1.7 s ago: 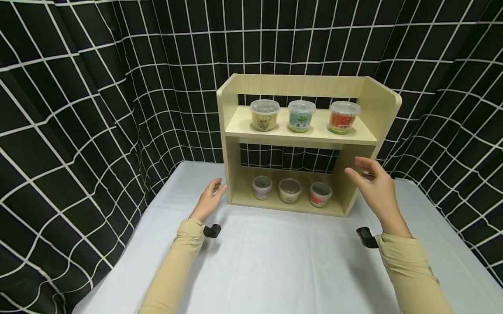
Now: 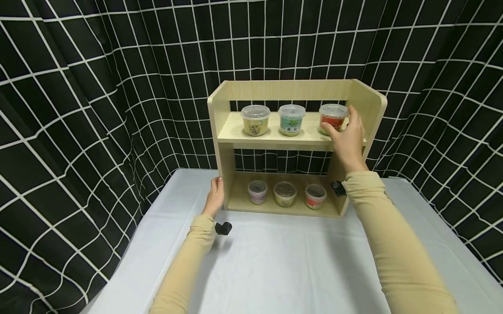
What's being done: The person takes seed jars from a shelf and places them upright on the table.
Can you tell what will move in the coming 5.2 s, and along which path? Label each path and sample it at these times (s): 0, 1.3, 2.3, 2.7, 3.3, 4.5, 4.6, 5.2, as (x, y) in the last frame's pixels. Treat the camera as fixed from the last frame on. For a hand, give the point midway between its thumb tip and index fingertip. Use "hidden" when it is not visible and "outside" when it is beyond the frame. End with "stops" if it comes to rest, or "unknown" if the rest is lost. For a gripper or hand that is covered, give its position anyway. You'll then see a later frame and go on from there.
seed jar with red label: (332, 120) (337, 110) (293, 161) (272, 184) (257, 203) (252, 214) stops
right hand: (342, 113) (348, 104) (304, 159) (282, 182) (265, 201) (258, 213) stops

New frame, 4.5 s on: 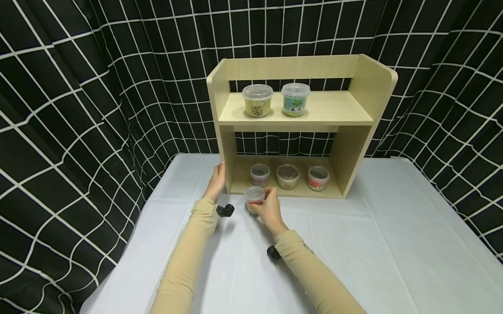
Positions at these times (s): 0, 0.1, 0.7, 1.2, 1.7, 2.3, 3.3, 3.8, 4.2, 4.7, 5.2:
seed jar with teal label: (295, 99) (295, 99) (295, 99) (295, 99) (295, 99) (295, 99) (295, 100) (296, 100) (295, 100) (305, 94) (294, 103)
right hand: (261, 198) (262, 198) (262, 201) (266, 203) (277, 182) (295, 130) (306, 92) (304, 98) (303, 98) (312, 92) (304, 103)

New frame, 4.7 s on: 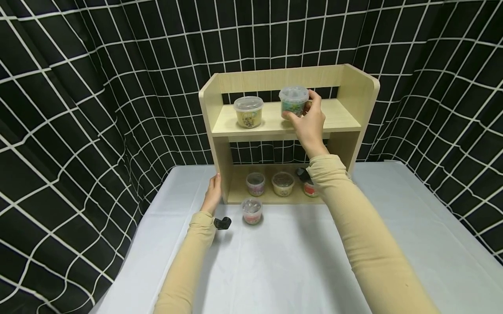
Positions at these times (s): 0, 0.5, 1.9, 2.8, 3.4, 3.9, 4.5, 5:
seed jar with teal label: (293, 103) (283, 112) (281, 196) (281, 209) stops
right hand: (300, 101) (291, 111) (289, 196) (289, 210) (289, 213) (290, 208) (278, 171) (272, 131)

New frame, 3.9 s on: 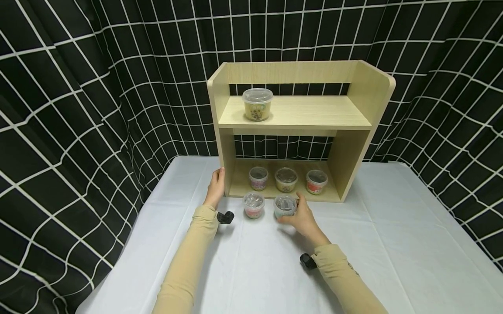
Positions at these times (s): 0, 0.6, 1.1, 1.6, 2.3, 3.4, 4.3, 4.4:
right hand: (293, 205) (285, 167) (282, 126) (270, 114) (269, 99) (266, 102) (266, 96) (265, 93)

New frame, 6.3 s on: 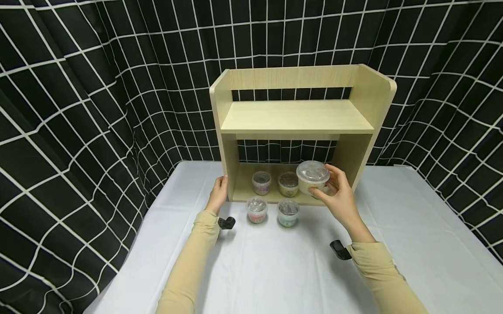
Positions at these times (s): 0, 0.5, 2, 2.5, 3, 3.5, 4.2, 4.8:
seed jar with yellow label: (312, 178) (319, 187) (319, 211) (320, 212) (321, 214) stops
right hand: (324, 178) (331, 188) (329, 209) (330, 210) (332, 213) (332, 218) (331, 211) (329, 201)

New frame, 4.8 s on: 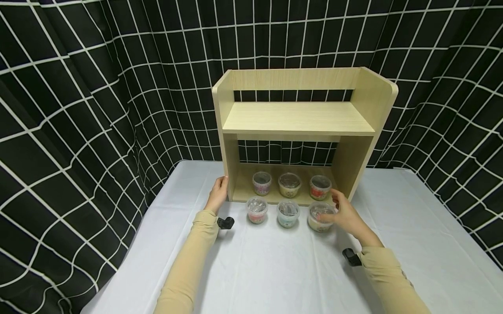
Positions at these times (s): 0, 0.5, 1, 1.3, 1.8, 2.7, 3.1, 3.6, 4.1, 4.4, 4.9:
right hand: (329, 202) (331, 192) (331, 184) (332, 184) (331, 185) (328, 184) (327, 185) (328, 187) (326, 186) (328, 185) (331, 181)

